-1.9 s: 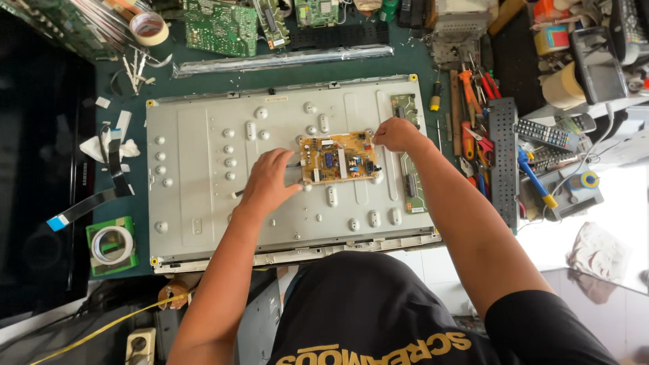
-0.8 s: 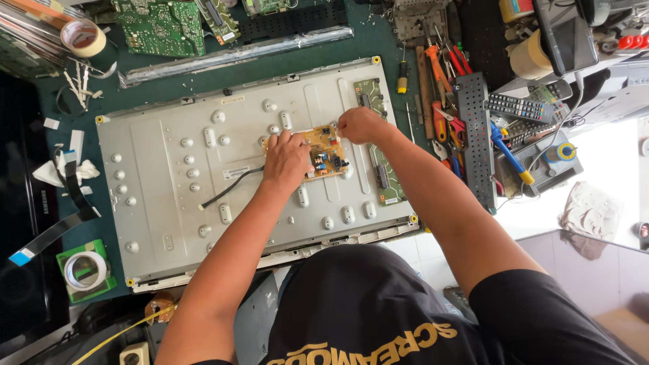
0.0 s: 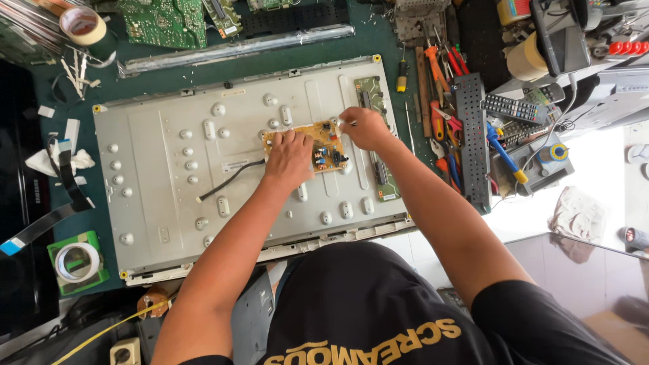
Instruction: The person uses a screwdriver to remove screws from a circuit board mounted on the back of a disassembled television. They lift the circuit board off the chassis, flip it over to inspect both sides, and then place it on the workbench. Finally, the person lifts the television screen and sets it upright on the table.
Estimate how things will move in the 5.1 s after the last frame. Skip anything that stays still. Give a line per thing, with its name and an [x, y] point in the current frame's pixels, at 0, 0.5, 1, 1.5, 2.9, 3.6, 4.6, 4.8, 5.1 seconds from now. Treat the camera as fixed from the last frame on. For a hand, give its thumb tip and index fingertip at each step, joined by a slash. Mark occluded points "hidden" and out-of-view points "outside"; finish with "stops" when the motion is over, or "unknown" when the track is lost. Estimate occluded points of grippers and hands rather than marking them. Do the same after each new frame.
long screwdriver with yellow and black handle: [411, 134] [411, 134] [418, 192] [524, 182] [372, 147] [371, 149] [360, 144] [337, 118] [339, 127]
left hand: [314, 183]/[307, 152] [311, 182]/[307, 150] [311, 179]/[307, 150] [241, 165]/[230, 152] [360, 169]/[363, 165] [353, 166]/[359, 161] [350, 162]/[350, 159] [343, 155]/[336, 160] [349, 160]/[342, 162]
right hand: [339, 131]/[342, 122] [436, 198]/[436, 190] [420, 225]/[430, 211] [566, 202]/[573, 185] [385, 133]/[359, 147] [385, 134]/[366, 132] [379, 107]/[327, 133] [327, 156]/[333, 133] [337, 157]/[341, 153]

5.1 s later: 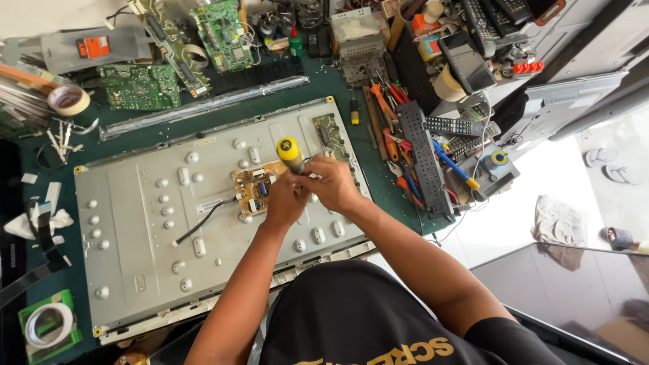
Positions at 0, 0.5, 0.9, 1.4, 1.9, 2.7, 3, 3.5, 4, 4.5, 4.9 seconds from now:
long screwdriver with yellow and black handle: [292, 156] [289, 153] [299, 151] [338, 166] [415, 222] [394, 193] [391, 186] [354, 174] [354, 174] [374, 197] [389, 213]
left hand: [313, 187]/[308, 190] [310, 190]/[308, 190] [314, 201]/[309, 198] [315, 204]/[312, 203] [312, 204]/[311, 206] [331, 75]/[329, 83] [323, 80]/[319, 76] [229, 222]/[225, 219] [215, 260]/[214, 256] [232, 254]/[230, 250] [243, 251]/[240, 248]
right hand: [296, 184]/[300, 179] [297, 182]/[300, 180] [302, 182]/[306, 179] [320, 190]/[322, 186] [420, 219]/[406, 213] [393, 222]/[387, 215] [390, 216]/[387, 206] [311, 207]/[307, 187] [308, 201]/[301, 188] [331, 189]/[328, 179] [400, 238]/[407, 223]

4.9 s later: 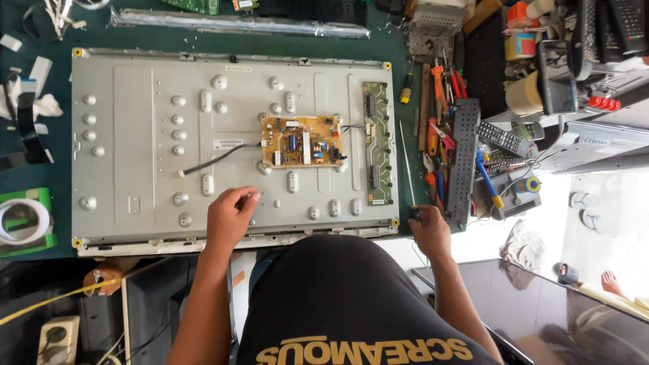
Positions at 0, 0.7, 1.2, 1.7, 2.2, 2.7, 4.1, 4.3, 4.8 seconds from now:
long screwdriver with yellow and black handle: [414, 203] [401, 149] [228, 152] [217, 156] [219, 149] [210, 150] [258, 133] [255, 128] [265, 135]
left hand: [258, 201]/[255, 196] [279, 174]/[285, 157] [275, 155]/[281, 146] [273, 158]/[276, 149] [273, 157]/[273, 148] [269, 161]/[276, 152] [271, 152]/[260, 148] [257, 161]/[259, 153] [262, 170]/[257, 178]
right hand: [410, 228]/[421, 215] [452, 108]/[456, 94] [285, 94]/[267, 114] [268, 104]/[255, 124] [259, 101]/[256, 109] [249, 99]/[245, 107] [248, 158]/[259, 152] [247, 156]/[251, 150] [243, 156]/[249, 148]

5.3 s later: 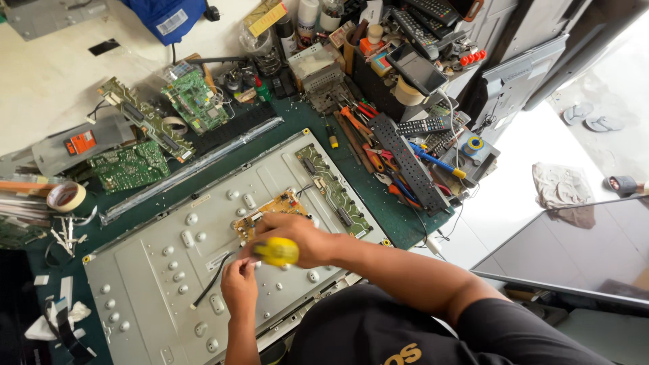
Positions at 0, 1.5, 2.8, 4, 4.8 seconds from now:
yellow and green power supply circuit board: [270, 213] [270, 213] [276, 237] [305, 223] [292, 214]
long screwdriver with yellow and black handle: [270, 250] [382, 216] [367, 195] stops
left hand: [251, 264]/[250, 264] [265, 148]/[263, 141] [220, 331]/[219, 323] [248, 242]/[248, 233] [289, 259]/[282, 248]
right hand: [261, 264]/[246, 259] [389, 231]/[385, 220] [310, 233]/[308, 228] [351, 219]/[350, 226] [351, 199]/[351, 208]

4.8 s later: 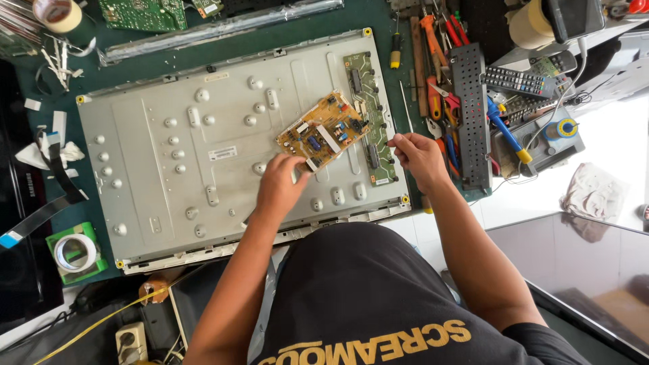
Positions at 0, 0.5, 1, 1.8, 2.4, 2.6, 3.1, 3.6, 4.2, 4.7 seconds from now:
yellow and green power supply circuit board: [323, 132] [326, 132] [313, 165] [338, 186] [397, 191] [410, 194] [413, 203] [369, 203] [333, 212] [344, 215]
left hand: [306, 180]/[303, 166] [314, 174]/[305, 161] [248, 188]/[268, 186] [262, 169]/[288, 178] [324, 172]/[346, 169] [346, 174]/[367, 167] [346, 185]/[366, 194] [283, 174]/[313, 188] [236, 179]/[271, 201] [248, 179]/[267, 212]
right hand: [397, 141]/[393, 151] [405, 147]/[400, 157] [388, 158]/[374, 149] [409, 196]/[405, 189] [454, 205]/[453, 196] [462, 208]/[463, 198] [465, 217]/[466, 209] [433, 225]/[434, 216] [408, 233]/[408, 224] [420, 238]/[420, 232]

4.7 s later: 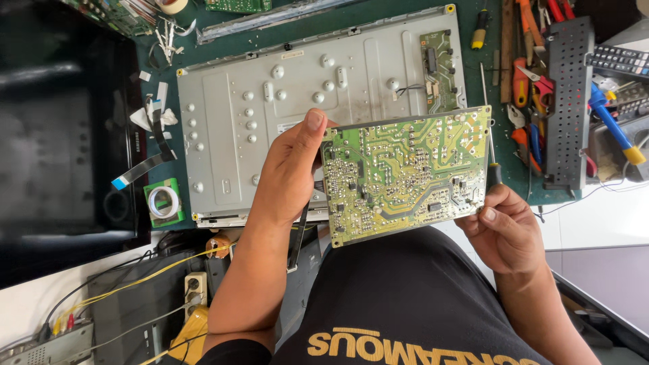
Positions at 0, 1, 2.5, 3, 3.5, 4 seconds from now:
yellow and green power supply circuit board: [406, 175] [396, 180] [391, 190] [385, 189] [393, 179] [405, 171]
left hand: [318, 120]/[330, 159] [302, 118]/[341, 140] [285, 145]/[313, 156] [287, 144]/[326, 155] [313, 137]/[342, 140] [334, 140]/[359, 138]
right hand: [486, 219]/[487, 213] [482, 242]/[484, 229] [496, 245]/[494, 236] [479, 235]/[477, 223] [473, 217]/[474, 207] [476, 207]/[476, 199]

